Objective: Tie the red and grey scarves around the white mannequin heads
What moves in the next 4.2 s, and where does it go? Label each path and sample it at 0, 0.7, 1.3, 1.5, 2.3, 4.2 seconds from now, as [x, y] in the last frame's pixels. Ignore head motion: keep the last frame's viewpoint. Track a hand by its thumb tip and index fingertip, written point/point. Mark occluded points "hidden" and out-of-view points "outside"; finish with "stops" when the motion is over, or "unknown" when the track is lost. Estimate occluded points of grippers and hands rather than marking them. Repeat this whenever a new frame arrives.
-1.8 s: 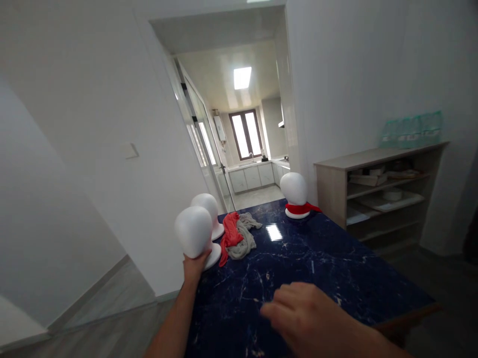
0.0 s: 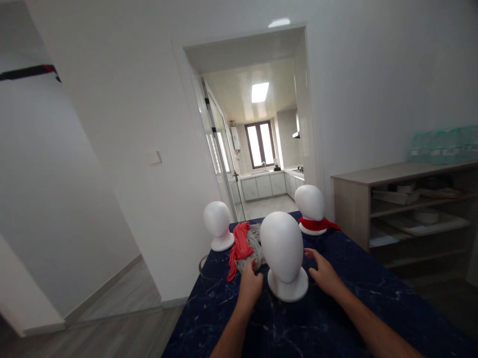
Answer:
red scarf: [240, 246] [239, 243] [227, 237] [256, 250] [303, 246] [307, 293]
left hand: [259, 274]/[256, 258] [237, 232]/[237, 234] [217, 187]/[228, 190] [244, 187]/[257, 188] [215, 205]/[227, 197] [288, 295]/[293, 280]
right hand: [312, 270]/[304, 251] [316, 262]/[311, 253] [324, 256]/[327, 244] [250, 283]/[273, 224] [313, 262]/[307, 259] unknown

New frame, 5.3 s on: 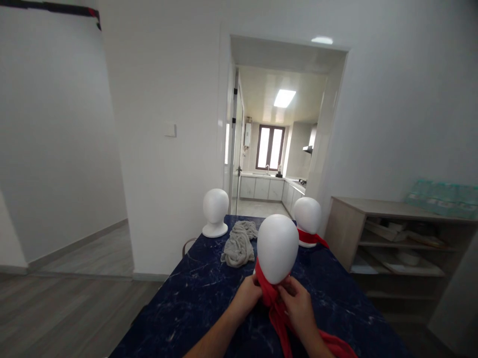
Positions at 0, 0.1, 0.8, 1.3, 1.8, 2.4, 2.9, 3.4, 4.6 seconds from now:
red scarf: [275, 301] [275, 301] [272, 297] [274, 295] [274, 289] [271, 292] [277, 294] [278, 295] [288, 292]
left hand: [277, 291]/[277, 278] [278, 294]/[277, 277] [279, 292]/[276, 271] [275, 289]/[277, 278] [276, 297]/[278, 270] [272, 288]/[274, 275] [271, 286]/[273, 277] [272, 287]/[275, 281] [274, 311]/[263, 261]
right hand: [276, 284]/[275, 282] [275, 285]/[275, 283] [270, 295]/[269, 283] [279, 292]/[277, 276] [282, 293]/[277, 281] [279, 306]/[273, 294] [288, 304]/[280, 295] [282, 309]/[281, 295] [300, 291]/[297, 293]

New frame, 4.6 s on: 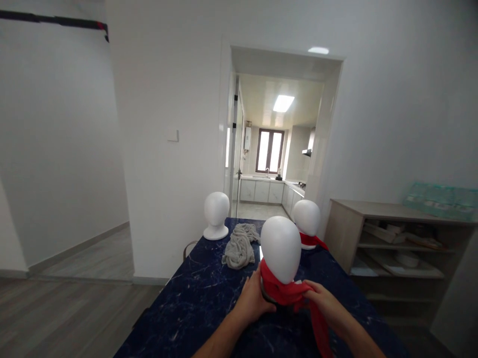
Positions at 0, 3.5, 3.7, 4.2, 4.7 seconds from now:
white mannequin head: [281, 255] [328, 244] stops
red scarf: [288, 292] [326, 266] stops
left hand: [275, 311]/[264, 263] [270, 289]/[269, 274] [270, 287]/[270, 273] [223, 244]/[212, 238] [224, 229]/[206, 226]
right hand: [299, 291]/[297, 294] [340, 289]/[344, 295] [315, 290]/[321, 298] [282, 271]/[283, 275] [283, 269]/[283, 271]

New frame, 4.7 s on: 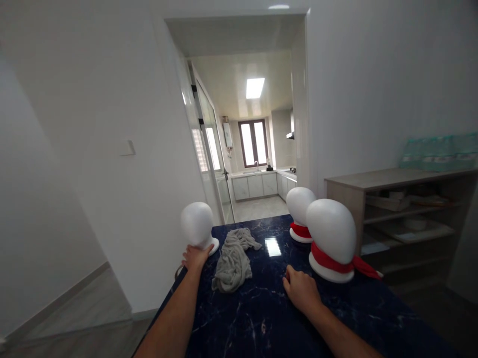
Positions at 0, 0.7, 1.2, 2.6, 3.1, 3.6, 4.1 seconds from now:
white mannequin head: [197, 228] [204, 223] [254, 254] [268, 272] stops
grey scarf: [234, 262] [234, 262] [234, 262] [234, 262] [232, 258] [230, 260] [214, 278]
left hand: [212, 244]/[191, 245] [214, 242]/[203, 239] [274, 285]/[261, 265] [274, 325]/[270, 283] [242, 285]/[239, 277] [218, 270]/[223, 272] [183, 257]/[192, 261]
right hand: [287, 277]/[288, 279] [287, 277]/[288, 278] [286, 261]/[279, 254] unknown

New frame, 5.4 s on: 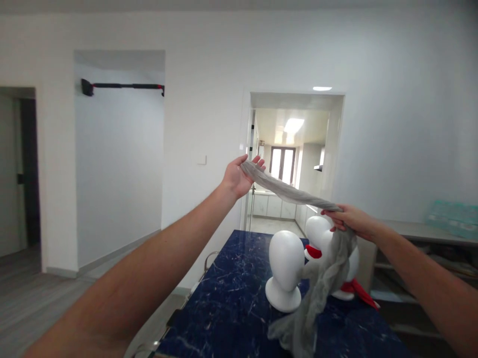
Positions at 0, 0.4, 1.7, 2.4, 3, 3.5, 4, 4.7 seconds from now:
grey scarf: [329, 224] [331, 220] [297, 296] [305, 297] [304, 296] [290, 301] [292, 299] [300, 307]
left hand: [249, 157]/[255, 155] [255, 179]/[261, 178] [287, 307]/[294, 304] [295, 308]/[298, 298] [291, 302]/[287, 288] [283, 297]/[281, 280] [286, 295]/[281, 281] [283, 298]/[280, 286]
right hand: [324, 213]/[321, 216] [342, 225]/[341, 232] unknown

